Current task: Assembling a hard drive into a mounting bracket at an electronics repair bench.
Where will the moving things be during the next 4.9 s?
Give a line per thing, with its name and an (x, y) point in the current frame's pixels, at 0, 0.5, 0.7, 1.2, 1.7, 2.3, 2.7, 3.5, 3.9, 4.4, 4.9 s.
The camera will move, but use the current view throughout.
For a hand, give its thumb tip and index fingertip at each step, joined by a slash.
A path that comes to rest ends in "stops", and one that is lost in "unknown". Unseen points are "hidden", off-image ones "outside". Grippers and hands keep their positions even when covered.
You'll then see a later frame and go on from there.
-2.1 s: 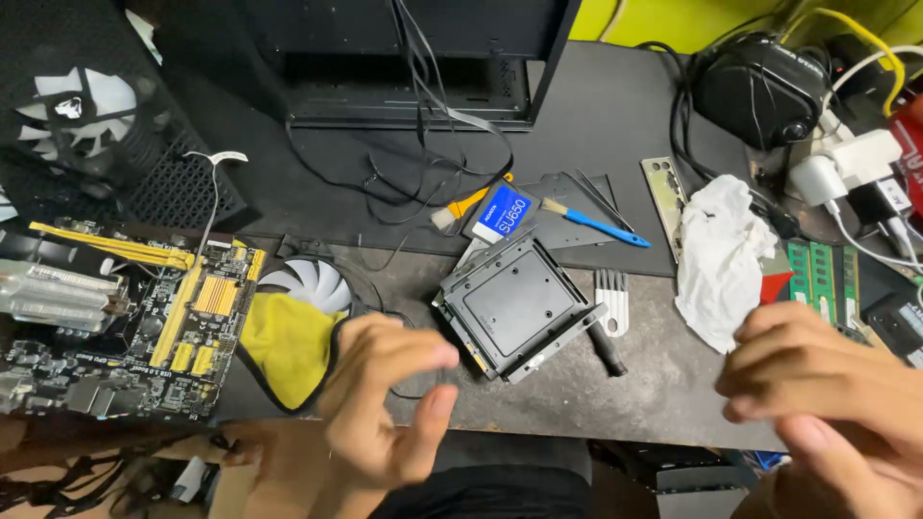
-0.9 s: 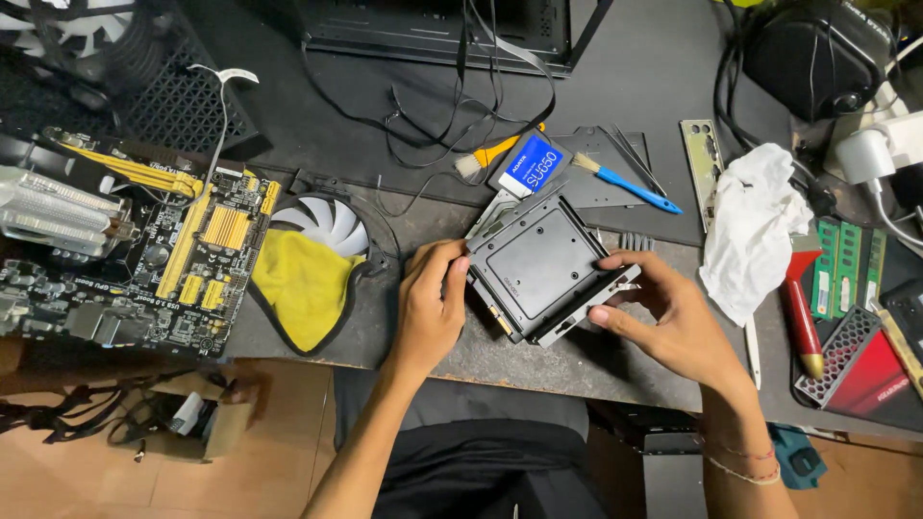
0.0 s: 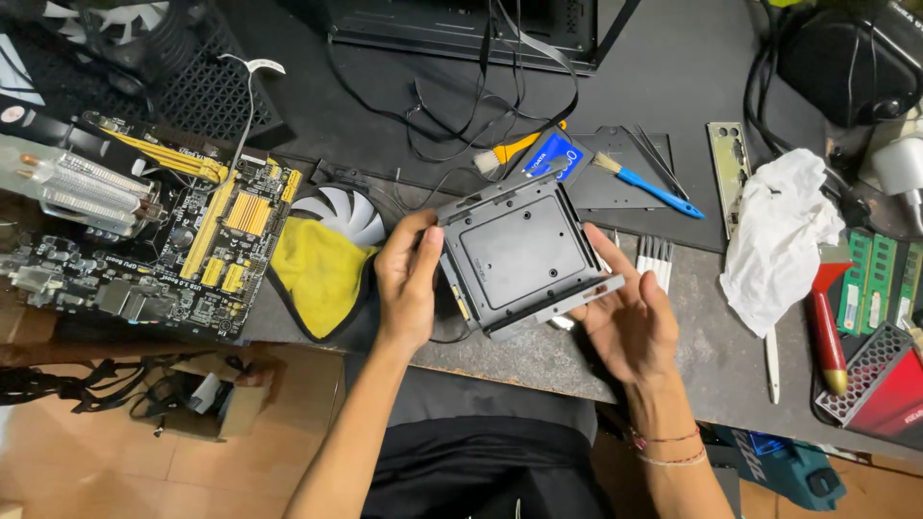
black mounting bracket with WD Blue hard drive attached: (522, 254) (569, 245) (550, 243) (544, 250) (539, 253) (533, 253) (539, 253) (605, 266) (645, 275) (601, 275) (595, 259)
small white brush with grey bristles: (653, 264) (653, 264) (653, 264) (653, 264) (653, 264) (653, 264) (653, 264) (692, 262) (713, 261) (632, 220) (594, 257)
left hand: (435, 232)/(445, 219) (429, 252)/(483, 209) (486, 306)/(480, 222) (493, 304)/(487, 225) (488, 303)/(491, 233) (481, 296)/(501, 264) (490, 298)/(499, 230) (575, 314)/(539, 228) (608, 324)/(569, 237) (581, 320)/(553, 243) (569, 319)/(548, 249)
right hand: (643, 277)/(585, 231) (573, 306)/(571, 260) (547, 314)/(577, 245) (534, 310)/(561, 244) (530, 318)/(563, 242) (522, 324)/(567, 234) (528, 324)/(564, 243) (668, 327)/(673, 284) (746, 284)/(742, 281) (662, 244)/(667, 210) (627, 275)/(615, 251)

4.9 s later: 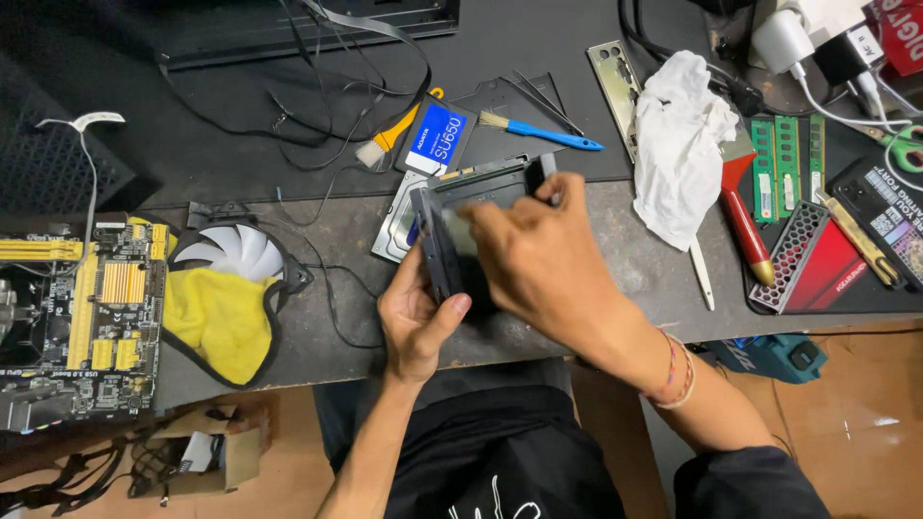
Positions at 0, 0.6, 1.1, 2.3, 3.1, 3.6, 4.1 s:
black mounting bracket with WD Blue hard drive attached: (469, 231) (485, 243) (487, 239) (489, 240) (491, 245) (476, 260) (448, 261)
small white brush with grey bristles: (460, 231) (495, 220) (571, 236) (587, 191) (575, 193) (568, 194) (568, 194)
left hand: (460, 298)/(430, 231) (465, 304)/(429, 232) (460, 309)/(420, 237) (463, 307)/(424, 240) (441, 315)/(419, 232) (401, 273)/(428, 253) (366, 267)/(345, 224)
right hand: (491, 241)/(472, 221) (528, 219)/(513, 199) (610, 220)/(603, 203) (611, 182)/(617, 165) (655, 204)/(533, 207) (539, 247)/(525, 203) (503, 264)/(523, 213)

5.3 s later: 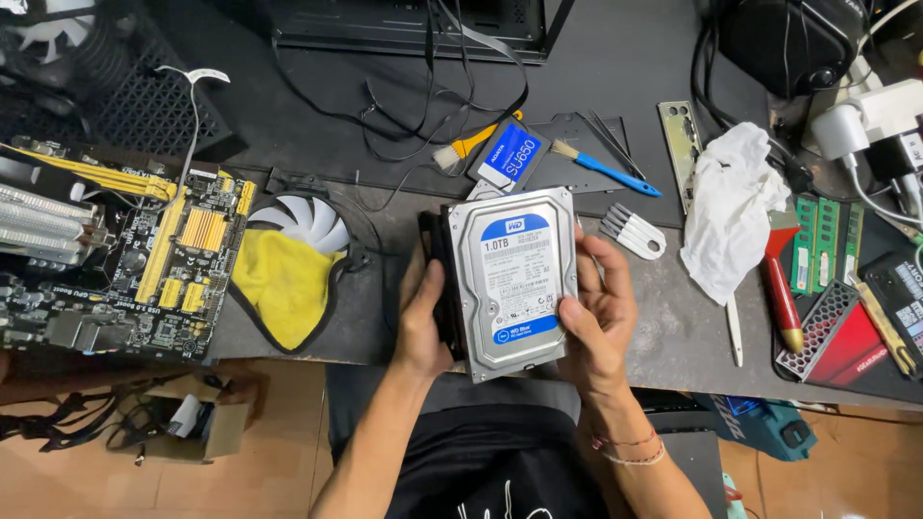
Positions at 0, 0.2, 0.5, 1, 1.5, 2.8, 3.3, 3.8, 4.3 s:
black mounting bracket with WD Blue hard drive attached: (508, 284) (506, 272) (520, 277) (509, 275) (506, 274) (498, 263) (512, 258) (520, 282) (532, 304)
small white brush with grey bristles: (635, 232) (635, 232) (635, 232) (629, 223) (634, 238) (571, 314) (532, 340) (582, 376) (533, 345)
left hand: (439, 258)/(442, 224) (447, 236)/(503, 234) (461, 241)/(505, 243) (448, 250)/(491, 237) (458, 277)/(480, 235) (440, 264)/(489, 239) (448, 260)/(510, 234) (450, 282)/(504, 252) (476, 296)/(524, 277)
right hand: (568, 303)/(592, 244) (571, 294)/(578, 242) (620, 248)/(601, 267) (625, 239)/(634, 226) (628, 262)/(645, 240) (587, 304)/(571, 284) (546, 378)/(545, 371) (584, 363)/(574, 351) (555, 342)/(546, 324)

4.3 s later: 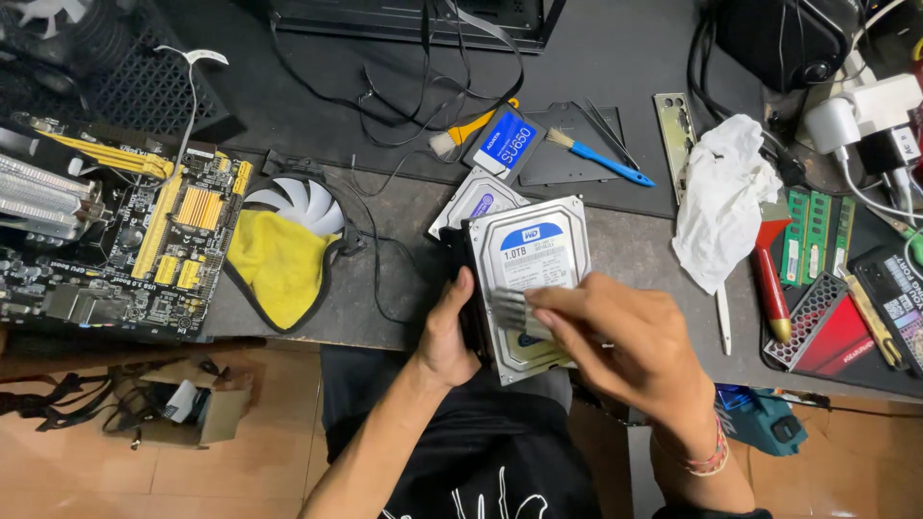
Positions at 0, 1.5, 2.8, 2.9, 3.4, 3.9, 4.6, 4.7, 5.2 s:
black mounting bracket with WD Blue hard drive attached: (525, 281) (495, 293) (486, 278) (487, 279) stops
small white brush with grey bristles: (522, 314) (595, 253) (587, 285) (587, 286) (586, 291) (582, 290) (575, 274) stops
left hand: (469, 272)/(518, 255) (429, 267)/(485, 254) (425, 257)/(465, 242) (425, 256)/(466, 241) stops
right hand: (543, 312)/(536, 294) (618, 239)/(602, 228) (591, 263)/(582, 258) (591, 262)/(577, 253) (591, 267)/(572, 233) (592, 262)/(582, 251) (568, 243)/(561, 246) (566, 240)/(559, 243) (569, 230)/(560, 231)

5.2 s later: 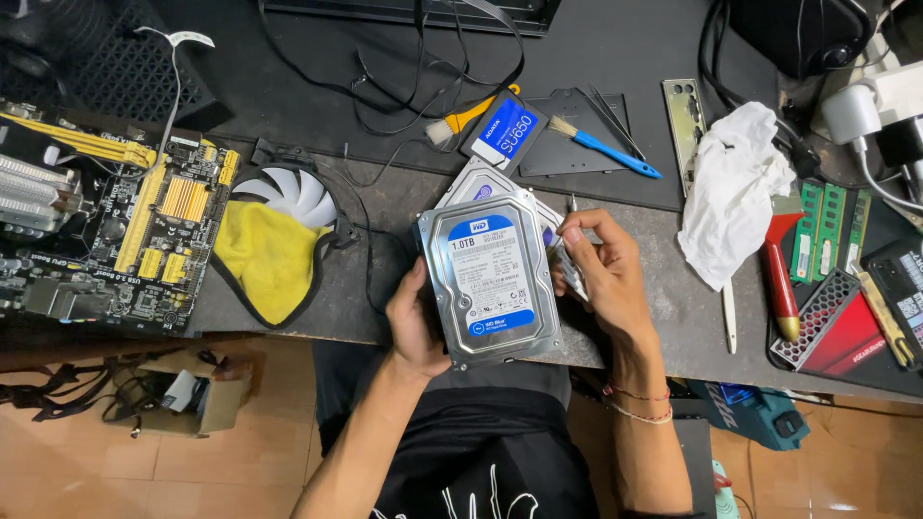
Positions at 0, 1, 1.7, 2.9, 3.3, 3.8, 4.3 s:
black mounting bracket with WD Blue hard drive attached: (489, 281) (490, 277) (488, 275) (543, 262) (509, 254) (522, 268) (524, 279)
small white brush with grey bristles: (570, 268) (578, 267) (576, 278) hidden (614, 216) stops
left hand: (424, 252)/(468, 240) (427, 247)/(472, 231) (427, 247)/(472, 234) (507, 328)/(473, 195) (496, 272)/(439, 176) (489, 264)/(438, 200) (479, 272)/(434, 214)
right hand: (568, 227)/(558, 228) (594, 214)/(576, 241) (573, 257)/(572, 232) (510, 322)/(630, 189) (514, 292)/(602, 195) (588, 232)/(579, 189) (585, 229)/(586, 185)

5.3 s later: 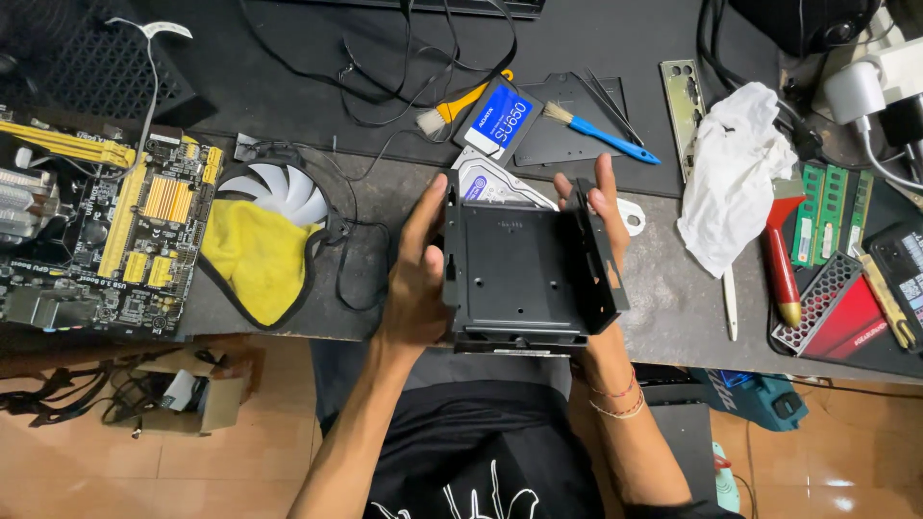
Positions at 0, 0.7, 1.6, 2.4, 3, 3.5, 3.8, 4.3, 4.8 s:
black mounting bracket with WD Blue hard drive attached: (528, 271) (536, 232) (497, 216) (488, 216) (493, 213) (494, 221) (495, 217) (498, 220) (501, 225)
left hand: (436, 251)/(449, 193) (499, 297)/(442, 198) (450, 247)/(437, 174) (433, 240)/(426, 174) (418, 227)/(419, 174) (423, 236)/(441, 191) (420, 235)/(430, 186) (435, 256)/(422, 182) (446, 269)/(421, 179)
right hand: (591, 244)/(592, 202) (555, 279)/(550, 221) (559, 236)/(525, 214) (559, 230)/(521, 233) (561, 227)/(528, 257) (576, 237)/(557, 199) (571, 234)/(550, 195) stops

